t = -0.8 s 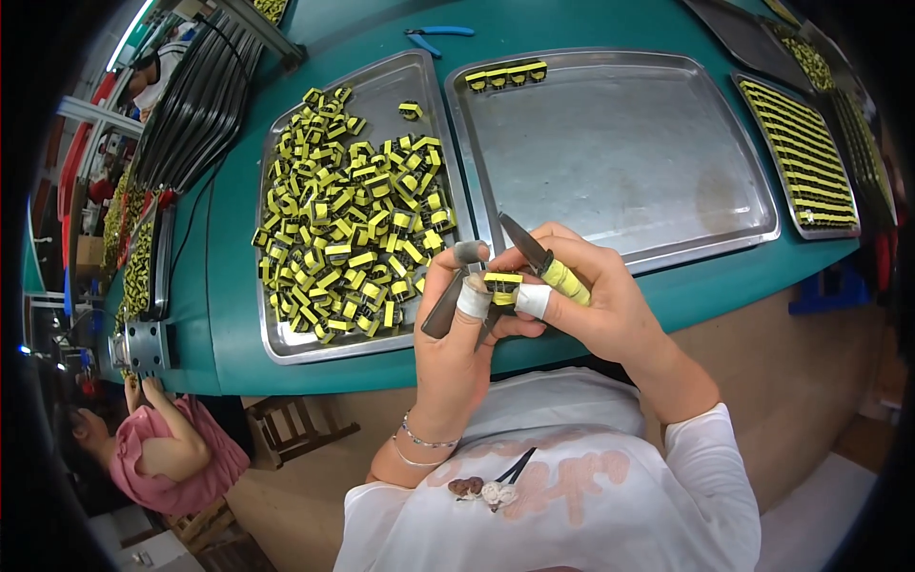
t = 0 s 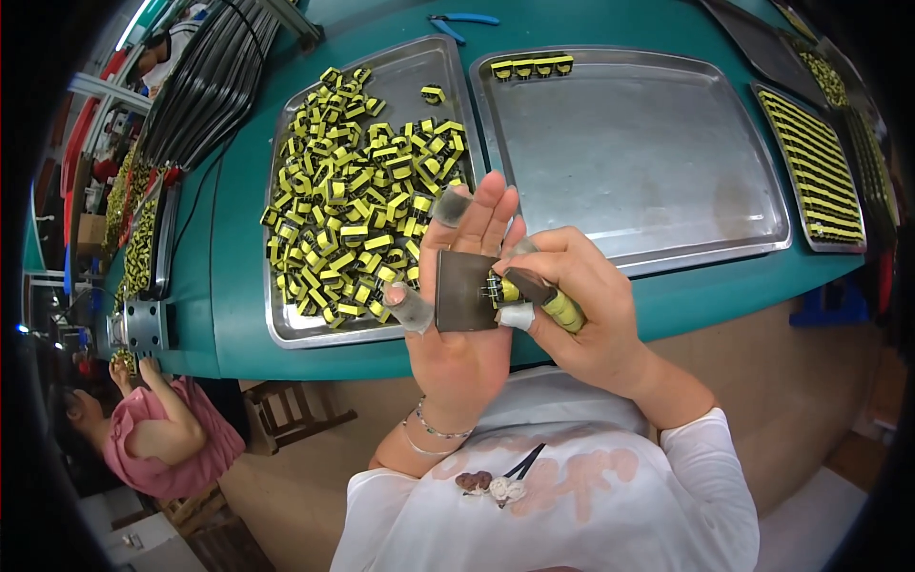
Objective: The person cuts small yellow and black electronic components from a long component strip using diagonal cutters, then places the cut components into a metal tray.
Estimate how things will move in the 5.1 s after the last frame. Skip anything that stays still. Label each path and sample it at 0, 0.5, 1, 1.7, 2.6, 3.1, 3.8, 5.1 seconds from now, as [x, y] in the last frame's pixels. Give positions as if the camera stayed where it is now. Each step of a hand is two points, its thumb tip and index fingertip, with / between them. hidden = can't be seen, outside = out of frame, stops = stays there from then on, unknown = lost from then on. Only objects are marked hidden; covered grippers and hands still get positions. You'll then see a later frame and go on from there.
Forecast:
yellow-handled pliers: [545, 297] [543, 297] [544, 302] [567, 363] [576, 53] [617, 129] [581, 280] [574, 291]
small dark metal plate: [465, 292] [475, 300] [489, 303] hidden [353, 313] [434, 298] [472, 303] [468, 317]
yellow and black component: [503, 289] [502, 300] [507, 306] [536, 340] [584, 68] stops
yellow and black component: hidden hidden hidden hidden [380, 296] [478, 267] [514, 280] [512, 289]
left hand: [363, 294]/[458, 184] [395, 310]/[461, 184] [425, 326]/[485, 187] [455, 281]/[476, 235] [380, 301]/[378, 277] [462, 274]/[475, 233] [510, 282]/[511, 246] [534, 312]/[495, 272]
right hand: [532, 311]/[506, 270] [528, 315]/[510, 278] [531, 318]/[517, 284] [559, 335]/[534, 320] [586, 67]/[583, 47] [619, 156]/[611, 128] [599, 295]/[591, 262] [586, 305]/[588, 278]

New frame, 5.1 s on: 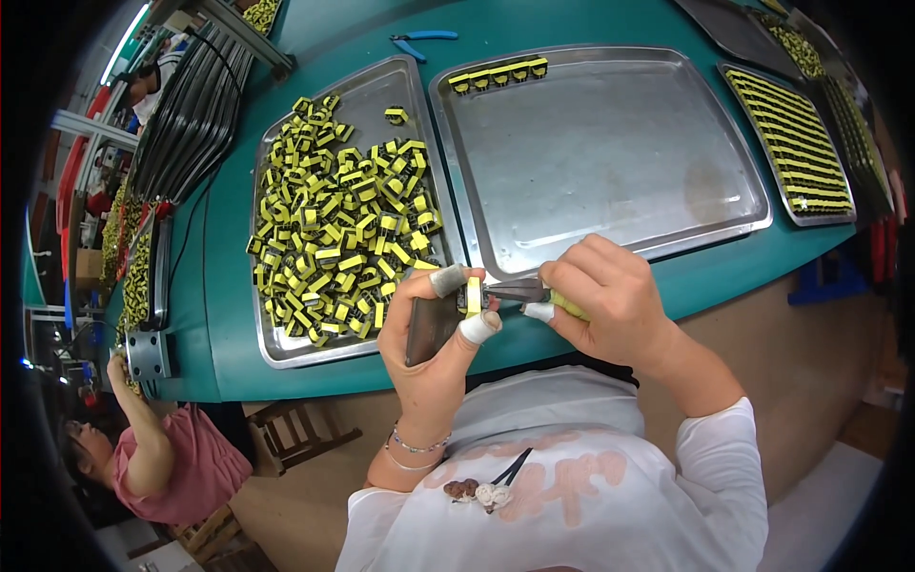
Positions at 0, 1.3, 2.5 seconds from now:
yellow-handled pliers: [542, 293] [538, 253] [507, 309]
small dark metal plate: [433, 326] [446, 316] [449, 309]
yellow and black component: [473, 296] [497, 280] [474, 311]
left hand: [497, 317]/[456, 281] [456, 282]/[468, 266] [360, 340]/[439, 205]
right hand: [556, 306]/[553, 279] [517, 295]/[494, 265] [505, 326]/[473, 294]

